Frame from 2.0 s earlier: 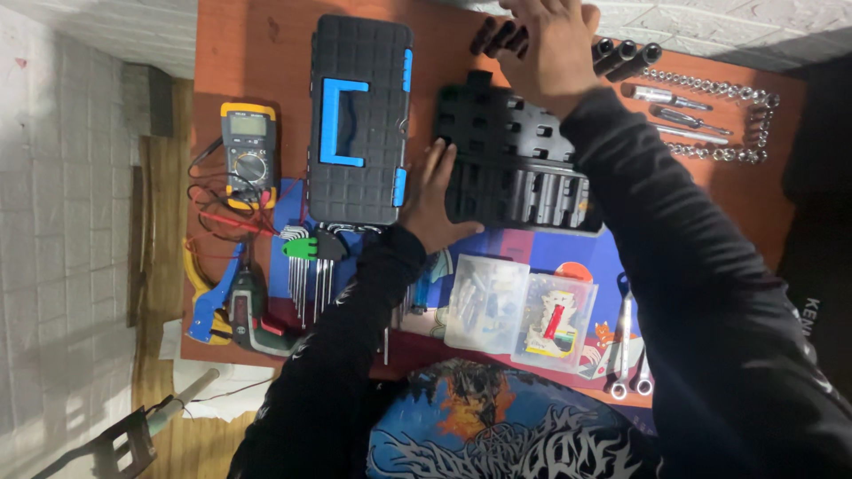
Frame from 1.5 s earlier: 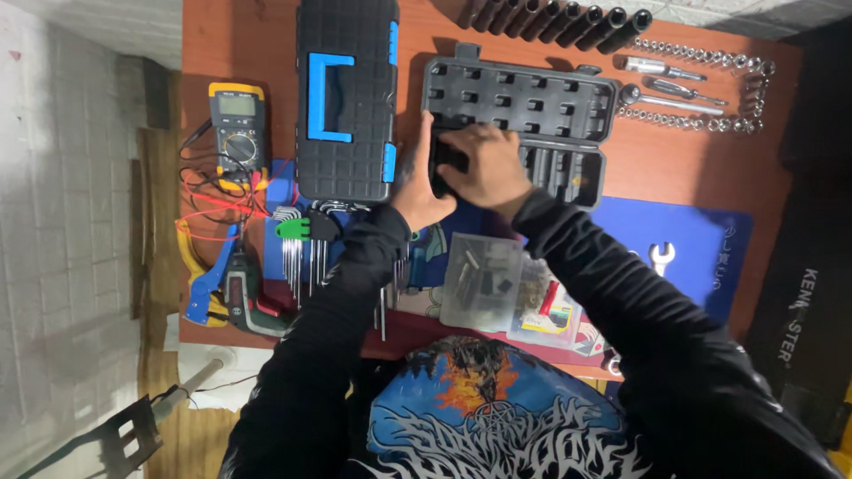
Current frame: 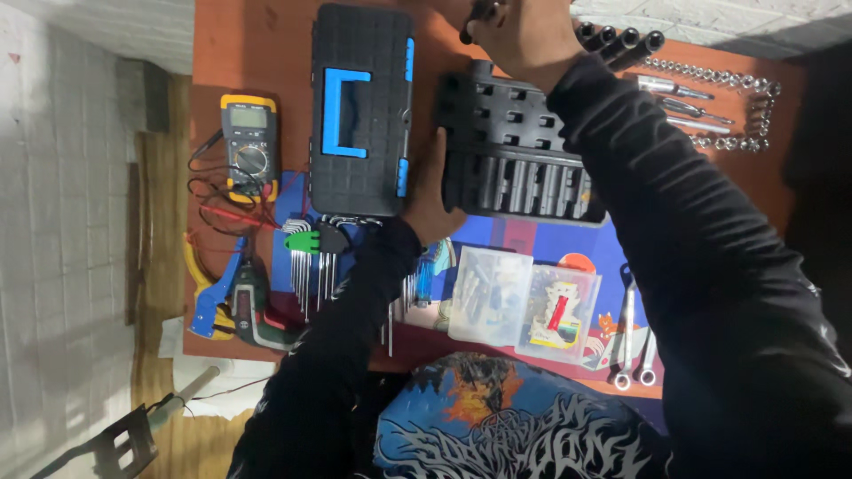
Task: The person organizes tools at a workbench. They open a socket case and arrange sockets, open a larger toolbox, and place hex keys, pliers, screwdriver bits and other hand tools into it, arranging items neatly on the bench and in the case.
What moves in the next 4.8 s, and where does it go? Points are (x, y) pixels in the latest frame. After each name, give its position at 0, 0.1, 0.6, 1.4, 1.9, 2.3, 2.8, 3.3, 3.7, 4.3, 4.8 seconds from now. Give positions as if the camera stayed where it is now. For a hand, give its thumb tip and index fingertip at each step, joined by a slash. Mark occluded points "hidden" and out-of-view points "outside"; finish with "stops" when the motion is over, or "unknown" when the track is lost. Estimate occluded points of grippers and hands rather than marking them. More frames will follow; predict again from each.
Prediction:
dark grey socket case: (516, 149) (516, 149) (516, 149) (528, 153) (520, 155) (522, 159) (532, 180) (541, 204) (531, 220) (527, 220) (535, 221)
left hand: (459, 207)/(436, 130) (460, 206)/(437, 130) (461, 204)/(441, 130) (459, 209)/(447, 134) (464, 197)/(436, 130) (459, 186)/(428, 130) (458, 184)/(446, 135) (462, 167)/(448, 158) (469, 236)/(448, 183) (477, 248)/(487, 186) (480, 250)/(501, 181)
right hand: (480, 27)/(485, 12) (477, 20)/(479, 6) (478, 21)/(490, 8) (600, 125)/(609, 109) (600, 190)/(615, 156) (606, 192)/(620, 163) (626, 205)/(643, 169) (655, 211)/(646, 202) (607, 269)/(622, 230) (576, 269)/(599, 220) (574, 266)/(598, 206)

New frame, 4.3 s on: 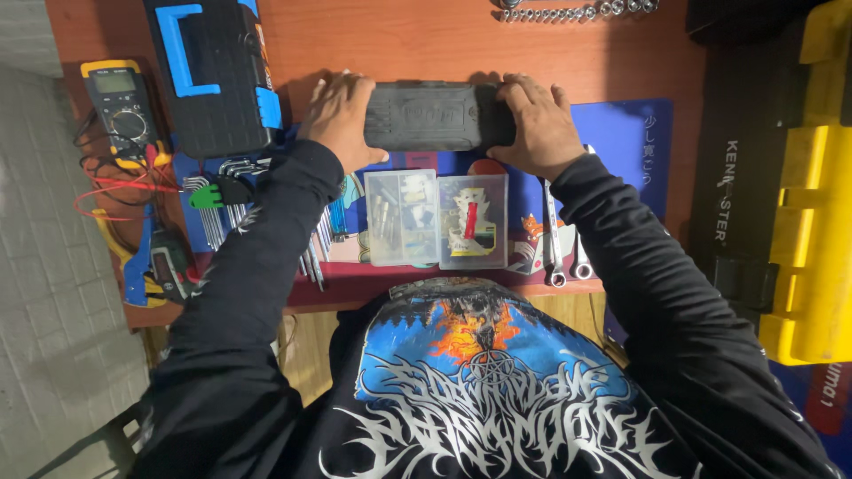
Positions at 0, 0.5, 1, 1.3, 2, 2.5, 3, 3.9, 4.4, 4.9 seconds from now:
dark grey socket case: (433, 116) (441, 113) (440, 113) (445, 116) (527, 83) outside outside outside outside outside
left hand: (385, 156)/(371, 83) (392, 159)/(383, 74) (395, 154)/(385, 70) (389, 156)/(388, 74) (435, 139)/(454, 23) (702, 105)/outside outside outside outside (638, 130)/(633, 118)
right hand: (494, 156)/(502, 93) (491, 152)/(492, 75) (488, 160)/(497, 75) (498, 153)/(501, 75) (588, 139)/(627, 34) outside outside outside outside outside

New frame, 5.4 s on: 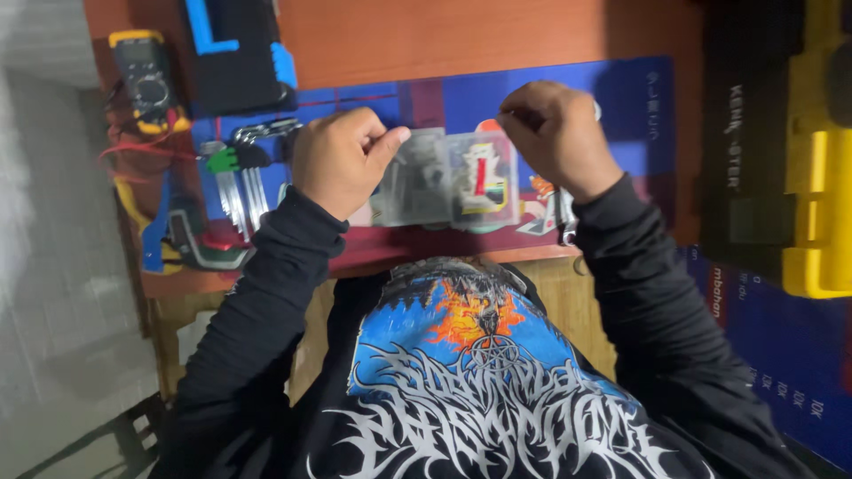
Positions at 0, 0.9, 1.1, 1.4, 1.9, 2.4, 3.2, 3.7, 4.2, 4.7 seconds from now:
black toolbox with blue handle and latches: (240, 51) (240, 51) (240, 51) outside (264, 3) (265, 4) outside outside outside outside
left hand: (407, 134)/(381, 146) (321, 92)/(257, 37) (297, 55)/outside (297, 60)/(205, 10) (294, 58)/(204, 8) (300, 83)/(215, 1) (286, 79)/(204, 5) (177, 60)/(181, 20) (149, 54)/(167, 20) (185, 51)/outside
right hand: (502, 118)/(509, 111) (370, 70)/(365, 50) outside outside outside outside outside (200, 46)/outside outside outside

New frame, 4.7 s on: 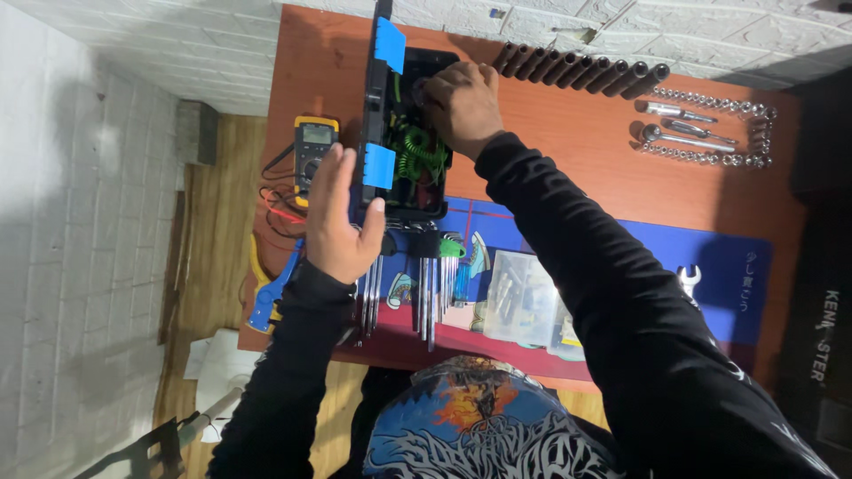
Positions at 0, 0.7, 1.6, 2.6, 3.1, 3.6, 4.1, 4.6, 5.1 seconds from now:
small purple tape roll: (423, 93) (583, 145) (782, 180) (781, 121) stops
green coiled cord: (419, 154) (419, 154) (419, 154) (419, 154) (419, 154) (419, 154) (401, 133) stops
left hand: (376, 202)/(350, 153) (511, 216)/(519, 164) (692, 247)/(696, 209) (704, 237)/(706, 194) (576, 187)/(572, 177) (445, 193)/(424, 162) (426, 187)/(402, 146) (411, 183)/(402, 148) (410, 176)/(398, 144)
right hand: (430, 105)/(427, 89) (577, 162)/(584, 151) (778, 187)/(785, 186) (787, 135)/(799, 115) (676, 176)/(676, 160) (467, 173)/(462, 135) (417, 156)/(423, 131) (417, 153)/(421, 132) (398, 155)/(416, 117)

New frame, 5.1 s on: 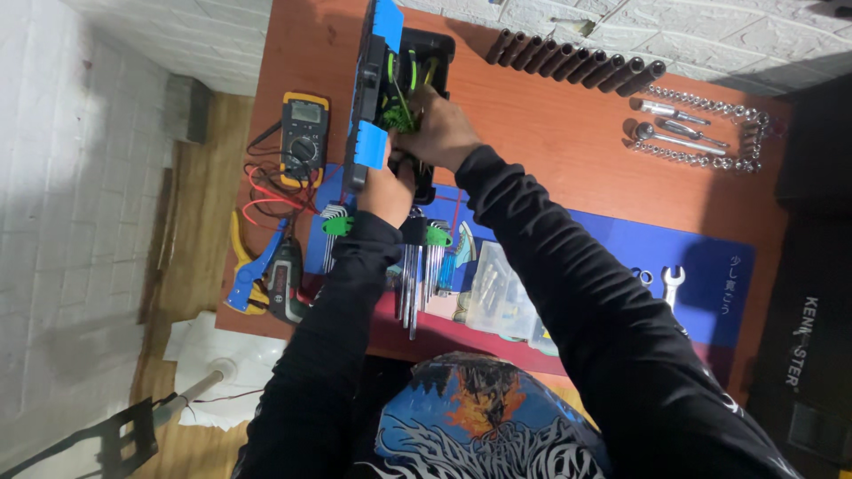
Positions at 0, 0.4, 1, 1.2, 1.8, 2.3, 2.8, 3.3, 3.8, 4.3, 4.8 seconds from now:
green coiled cord: (397, 114) (404, 125) (537, 151) (623, 178) (747, 214) (744, 208) (751, 212) stops
left hand: (408, 162)/(397, 128) (412, 160)/(407, 127) (524, 178)/(521, 146) (604, 198)/(598, 168) (742, 232)/(739, 213) (751, 221)/(749, 208) (744, 217)/(742, 193) (716, 223)/(719, 201) (596, 220)/(595, 203) (466, 187)/(456, 168) (411, 173)/(392, 147)
right hand: (396, 139)/(415, 103) (403, 138)/(412, 129) (541, 150)/(536, 138) (637, 176)/(632, 165) (774, 208)/(763, 205) (764, 201)/(761, 197) (780, 224)/(793, 203) (792, 236)/(808, 217) (652, 230)/(653, 213) (496, 179)/(493, 155) (391, 119)/(402, 77)

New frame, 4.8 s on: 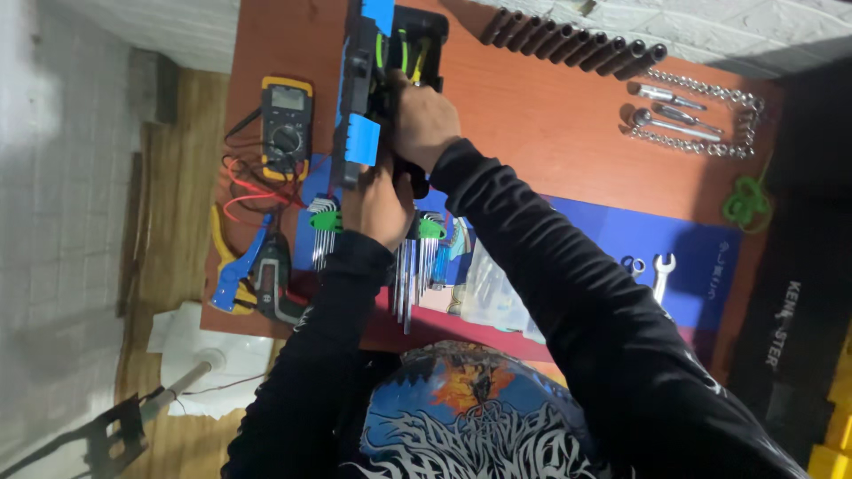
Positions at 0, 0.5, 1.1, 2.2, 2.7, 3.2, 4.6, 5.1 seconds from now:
green and black combination pliers: (390, 60) (417, 75) (536, 138) (706, 189) (703, 185) (704, 185) stops
green and black needle-nose pliers: hidden hidden (400, 117) (379, 130) (468, 114) (630, 203) (672, 212) (675, 210)
left hand: (406, 174)/(386, 148) (409, 176)/(387, 140) (410, 150)/(388, 116) (392, 146)/(383, 125) (480, 141)/(485, 104) (625, 224)/(640, 194) (662, 226)/(689, 193) (664, 222)/(673, 195)
right hand: (385, 119)/(395, 75) (423, 111)/(434, 83) (563, 186)/(564, 154) (677, 198)/(681, 196) (686, 194)/(679, 192) (687, 196)/(673, 198) (696, 217)/(695, 212) (702, 213)/(700, 208)

